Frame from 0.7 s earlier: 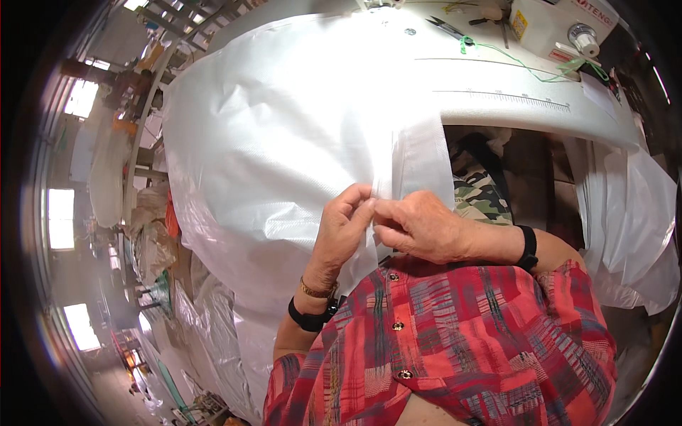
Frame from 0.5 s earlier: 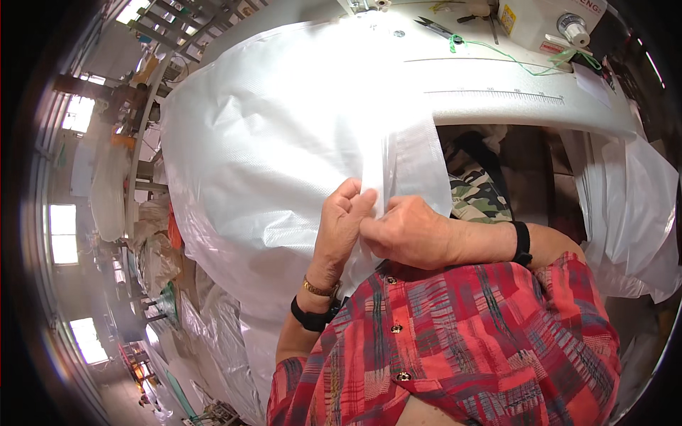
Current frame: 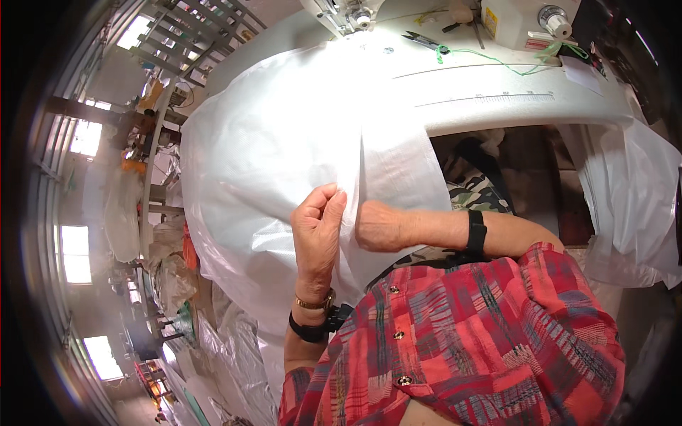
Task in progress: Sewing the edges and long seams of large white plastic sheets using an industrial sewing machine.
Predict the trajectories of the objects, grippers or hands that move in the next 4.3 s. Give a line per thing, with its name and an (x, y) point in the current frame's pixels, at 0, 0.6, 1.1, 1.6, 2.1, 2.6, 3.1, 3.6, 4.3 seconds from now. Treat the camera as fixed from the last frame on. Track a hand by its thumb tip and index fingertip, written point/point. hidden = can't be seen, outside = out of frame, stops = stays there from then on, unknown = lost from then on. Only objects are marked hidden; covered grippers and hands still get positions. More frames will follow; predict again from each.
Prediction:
large white woven plastic sheet: (304, 170) (291, 178) (277, 180) (274, 173) (261, 192) (285, 194) (296, 196) stops
left hand: (337, 191)/(343, 194) (372, 189)/(375, 199) (371, 200)/(370, 206) (340, 205)/(336, 203) (358, 226)/(355, 229) (374, 212)/(371, 213) (383, 211)/(378, 213) (393, 208)/(390, 211) (402, 211)/(398, 212)
right hand: (356, 221)/(346, 214) (421, 188)/(433, 191) (382, 253)/(387, 244) (334, 193)/(334, 186) (368, 181)/(366, 183) (373, 54)/(380, 65) (372, 52)/(387, 61) (375, 53)/(385, 47) (368, 64)/(382, 64)

